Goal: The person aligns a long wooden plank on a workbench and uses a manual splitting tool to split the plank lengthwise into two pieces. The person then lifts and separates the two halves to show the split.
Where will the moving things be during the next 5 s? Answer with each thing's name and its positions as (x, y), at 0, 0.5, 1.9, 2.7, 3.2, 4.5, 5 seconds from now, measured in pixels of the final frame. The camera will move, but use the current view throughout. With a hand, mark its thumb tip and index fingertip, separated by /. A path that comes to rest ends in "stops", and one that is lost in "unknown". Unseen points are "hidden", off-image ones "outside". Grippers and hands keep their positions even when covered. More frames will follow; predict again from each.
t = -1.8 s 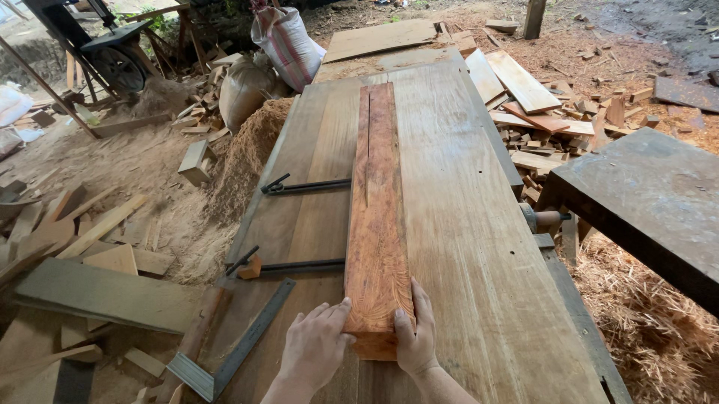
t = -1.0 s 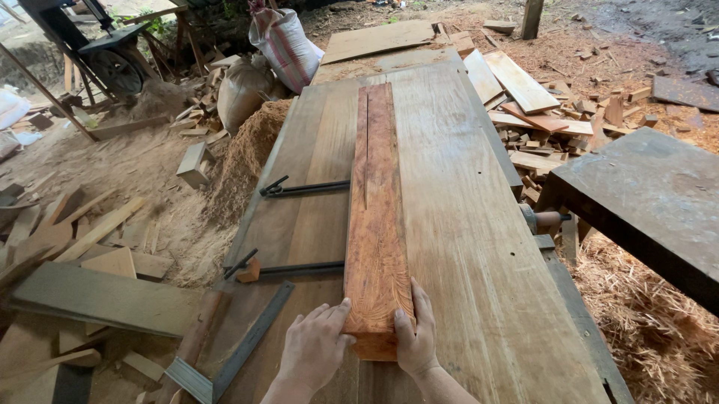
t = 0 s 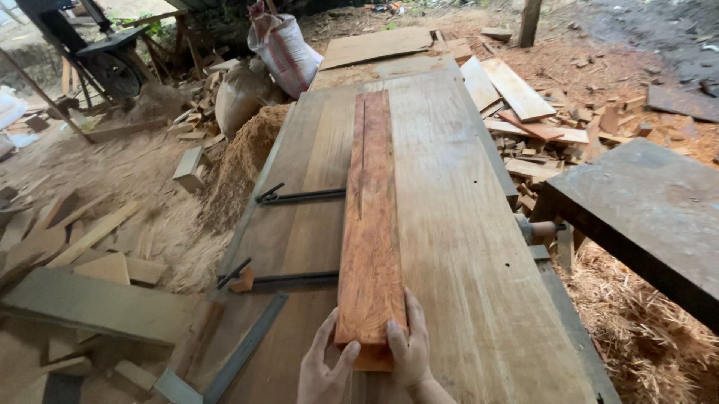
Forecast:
long reddish wooden plank: (372, 217) (372, 218) (373, 248) (375, 218) (374, 215) stops
left hand: (352, 336)/(331, 309) (342, 325)/(337, 304) (329, 372)/(329, 351) (335, 320)/(336, 303) (333, 312)/(337, 298) stops
right hand: (393, 321)/(406, 290) (384, 334)/(403, 296) (394, 391)/(413, 346) (393, 337)/(410, 300) (392, 328)/(409, 293) (393, 322)/(410, 288) (393, 322)/(409, 288)

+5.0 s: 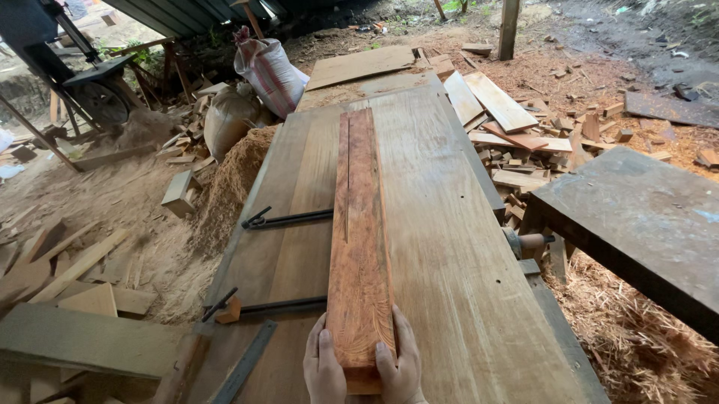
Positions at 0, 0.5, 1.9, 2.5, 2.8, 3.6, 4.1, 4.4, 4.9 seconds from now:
left hand: (322, 330)/(327, 317) (324, 330)/(330, 316) (332, 380)/(325, 334) (331, 368)/(323, 328) (330, 367)/(322, 324) (329, 367)/(322, 322) (330, 366)/(321, 322) (325, 371)/(322, 325) (330, 384)/(324, 340)
right hand: (382, 343)/(397, 307) (380, 345)/(392, 308) (373, 403)/(388, 314) (374, 388)/(386, 302) (372, 384)/(384, 299) (373, 381)/(384, 297) (373, 377)/(384, 296) (377, 374)/(388, 295) (378, 384)/(391, 308)

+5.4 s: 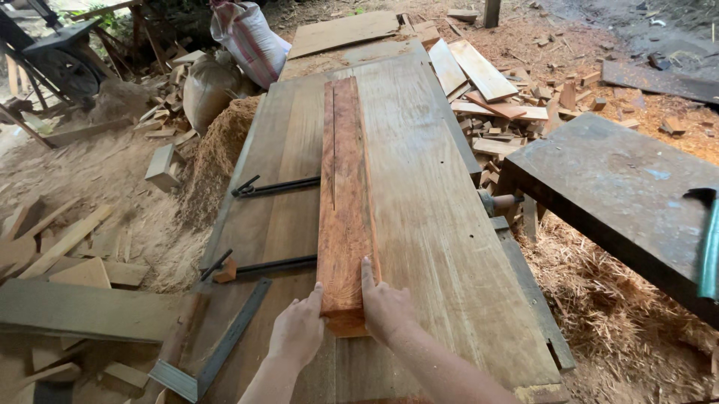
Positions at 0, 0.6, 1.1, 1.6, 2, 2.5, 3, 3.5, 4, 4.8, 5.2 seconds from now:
left hand: (322, 316)/(317, 283) (324, 312)/(319, 281) (324, 305)/(318, 274) (324, 302)/(317, 273) (323, 300)/(317, 270) (325, 299)/(318, 267) (321, 298)/(317, 268) (326, 274)/(324, 269) (324, 286)/(320, 281) (321, 310)/(315, 277) (319, 302)/(316, 272)
right hand: (378, 310)/(371, 258) (380, 308)/(374, 252) (379, 303)/(371, 246) (377, 302)/(369, 244) (379, 299)/(370, 243) (375, 293)/(369, 241) (368, 298)/(369, 243) (368, 306)/(373, 248) (370, 306)/(370, 260) (371, 317)/(373, 255) (368, 311)/(372, 245)

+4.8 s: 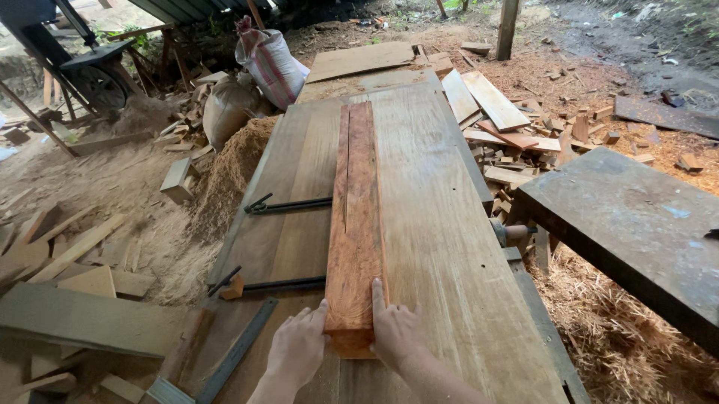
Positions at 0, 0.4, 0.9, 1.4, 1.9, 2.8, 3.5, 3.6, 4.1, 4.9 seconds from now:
left hand: (326, 333)/(322, 298) (324, 325)/(323, 293) (322, 316)/(322, 285) (321, 314)/(323, 282) (326, 317)/(323, 283) (334, 322)/(320, 284) (333, 321)/(322, 284) (333, 321)/(322, 285) (333, 323)/(322, 285) (328, 315)/(323, 286)
right hand: (378, 345)/(382, 279) (375, 337)/(382, 269) (373, 328)/(381, 262) (376, 327)/(381, 261) (377, 325)/(379, 262) stops

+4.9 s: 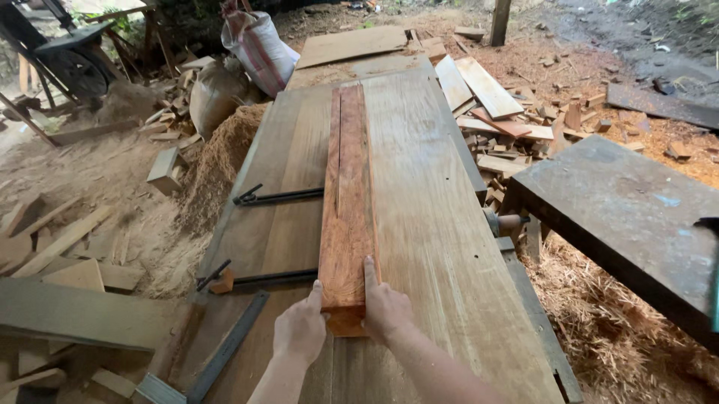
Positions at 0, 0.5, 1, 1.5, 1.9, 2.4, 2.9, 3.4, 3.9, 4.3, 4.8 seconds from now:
right hand: (372, 316)/(374, 253) (365, 320)/(372, 254) (367, 320)/(373, 256) (366, 317)/(372, 252) (369, 317)/(374, 254) (367, 317)/(374, 251) (373, 312)/(375, 250) (378, 312)/(375, 250) (375, 303)/(373, 251) stops

